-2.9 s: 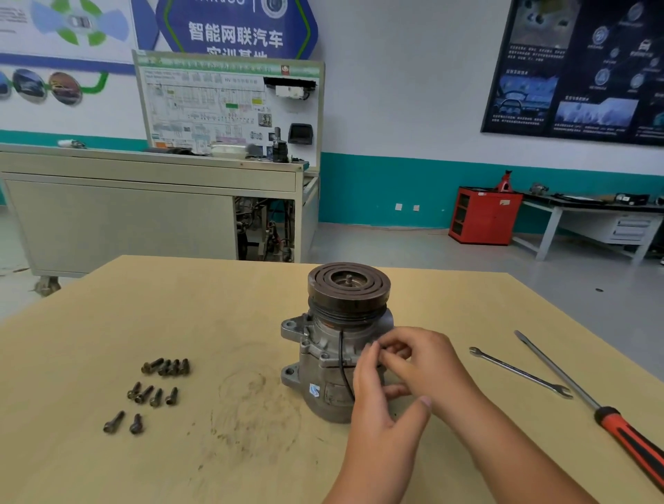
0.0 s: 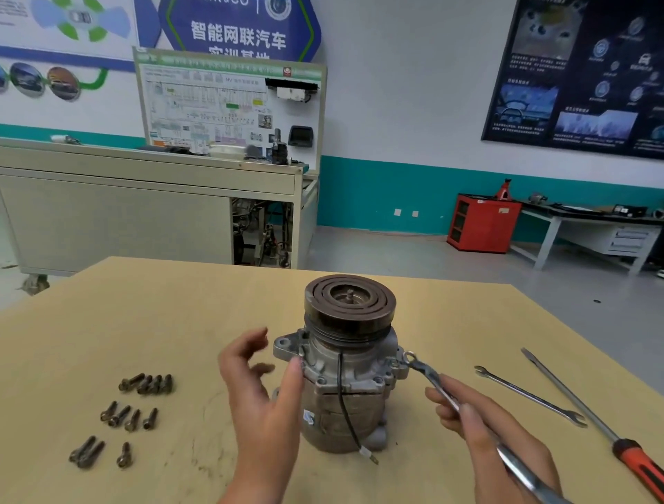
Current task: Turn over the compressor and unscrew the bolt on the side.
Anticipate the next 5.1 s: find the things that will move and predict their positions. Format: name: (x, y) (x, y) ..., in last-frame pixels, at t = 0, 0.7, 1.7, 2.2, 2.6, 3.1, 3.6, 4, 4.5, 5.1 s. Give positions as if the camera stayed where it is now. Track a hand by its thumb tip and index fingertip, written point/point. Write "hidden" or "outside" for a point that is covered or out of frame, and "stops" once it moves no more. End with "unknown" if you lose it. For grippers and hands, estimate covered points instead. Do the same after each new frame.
long offset ring wrench: (488, 436) (504, 421) (478, 426) (479, 353) (487, 349) (489, 424) (485, 360) (484, 346) (485, 431) (474, 340)
left hand: (301, 359)/(278, 329) (334, 375)/(315, 337) stops
right hand: (459, 410)/(442, 374) (456, 385)/(423, 385) (422, 394)/(418, 380) (451, 342)/(443, 349) (486, 321)/(453, 330) (434, 388)/(425, 374) (456, 352)/(432, 355) (474, 339)/(461, 333) (430, 383)/(414, 374) (460, 315)/(449, 327)

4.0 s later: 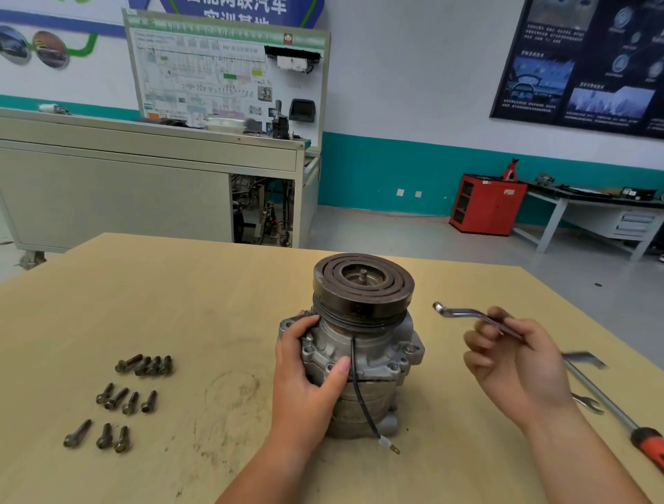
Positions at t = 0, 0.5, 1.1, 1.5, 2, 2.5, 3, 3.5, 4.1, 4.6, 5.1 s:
long offset ring wrench: (516, 334) (517, 426) (504, 327) (517, 422) (479, 321) (537, 402) (521, 415) (508, 338) (521, 415) (518, 331) (508, 426)
right hand: (506, 327)/(488, 319) (453, 372)/(437, 363) (490, 300)/(474, 312) (458, 376)/(448, 358) (457, 322)/(442, 330) (488, 372)/(471, 360) (455, 363)/(433, 360) (501, 332)/(484, 325) (453, 358)/(429, 358) (503, 317)/(484, 313) (439, 371)/(426, 360)

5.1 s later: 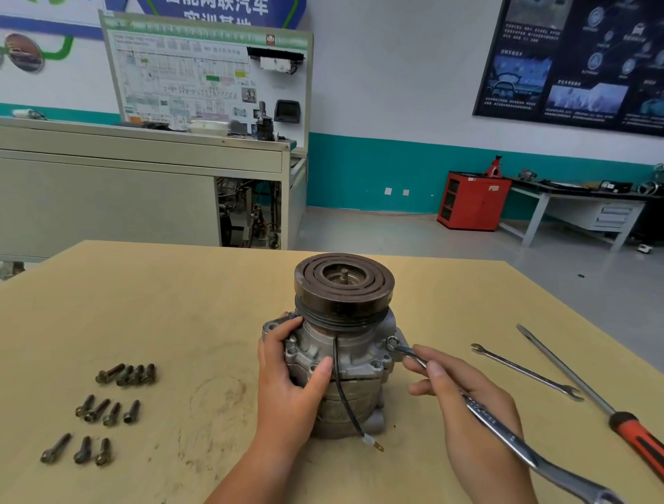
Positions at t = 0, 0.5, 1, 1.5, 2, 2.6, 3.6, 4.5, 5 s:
long offset ring wrench: (488, 418) (456, 322) (498, 414) (453, 310) (501, 416) (442, 312) (443, 308) (504, 418) (489, 344)
left hand: (328, 362)/(306, 321) (328, 363)/(308, 321) (328, 362)/(306, 321) (328, 362)/(307, 320) (328, 364)/(306, 321) (330, 359)/(254, 301) (328, 362)/(262, 306) (329, 362)/(271, 306) (330, 362)/(270, 305)
right hand: (422, 366)/(407, 357) (433, 314)/(430, 323) (434, 361)/(412, 358) (435, 312)/(424, 321) (441, 372)/(421, 358) (422, 303)/(421, 317) (423, 309)/(418, 316) (453, 373)/(435, 362) (459, 337)/(437, 341)

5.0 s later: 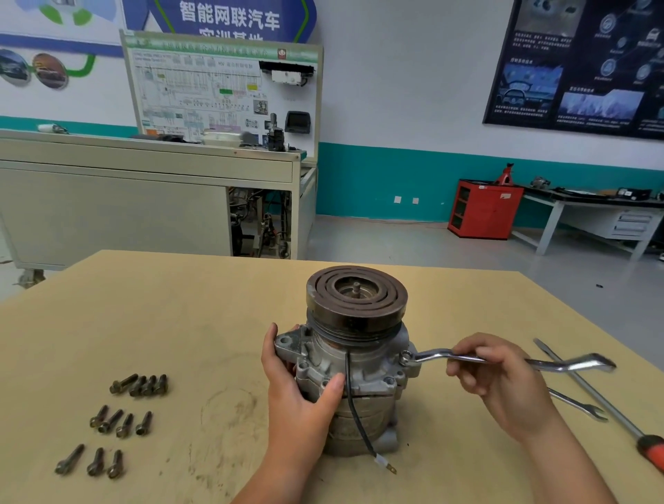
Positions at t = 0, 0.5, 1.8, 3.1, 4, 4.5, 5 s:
long offset ring wrench: (505, 361) (460, 322) (472, 327) (478, 332) (516, 418) (458, 330) (526, 423)
left hand: (341, 377)/(281, 318) (344, 375)/(284, 319) (340, 378)/(279, 317) (315, 368)/(281, 319) (341, 384)/(283, 318) (339, 378)/(283, 318) (357, 395)/(273, 318)
right hand: (473, 352)/(451, 357) (434, 312)/(443, 328) (449, 326)/(438, 336) (446, 321)/(442, 339) (459, 370)/(435, 365) (430, 315)/(434, 327) (468, 372)/(438, 366)

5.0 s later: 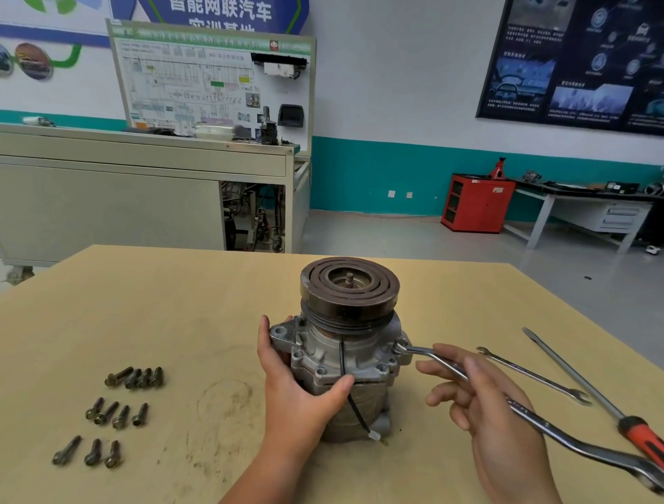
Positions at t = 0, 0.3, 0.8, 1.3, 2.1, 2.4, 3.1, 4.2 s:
long offset ring wrench: (514, 405) (508, 350) (508, 328) (513, 379) (527, 354) (512, 404) (460, 321) (512, 342)
left hand: (351, 383)/(268, 309) (355, 385)/(267, 308) (357, 384)/(279, 309) (361, 387)/(306, 309) (360, 387)/(292, 310) (358, 387)/(288, 310) (355, 384)/(300, 317) (355, 381)/(301, 317)
right hand: (459, 359)/(430, 353) (453, 336)/(430, 346) (481, 305)/(471, 306) (447, 351)/(429, 357) (506, 337)/(471, 337) (463, 364)/(443, 364) (446, 287)/(453, 319) (483, 317)/(482, 319)

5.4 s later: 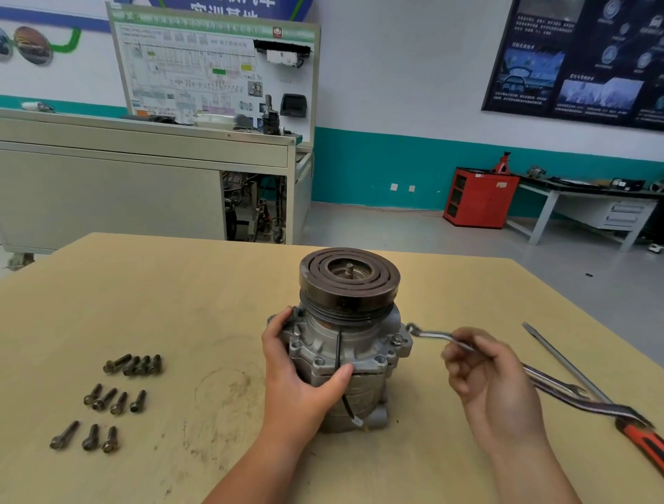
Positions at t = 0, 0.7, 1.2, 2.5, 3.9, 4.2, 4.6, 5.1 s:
long offset ring wrench: (516, 369) (471, 308) (504, 406) (462, 312) (505, 331) (499, 414) (482, 324) (523, 396)
right hand: (466, 339)/(459, 343) (442, 310)/(435, 315) (434, 352)/(418, 356) (435, 311)/(431, 315) (476, 309)/(475, 314) (438, 354)/(426, 355) (441, 321)/(435, 322) (462, 349)/(454, 348)

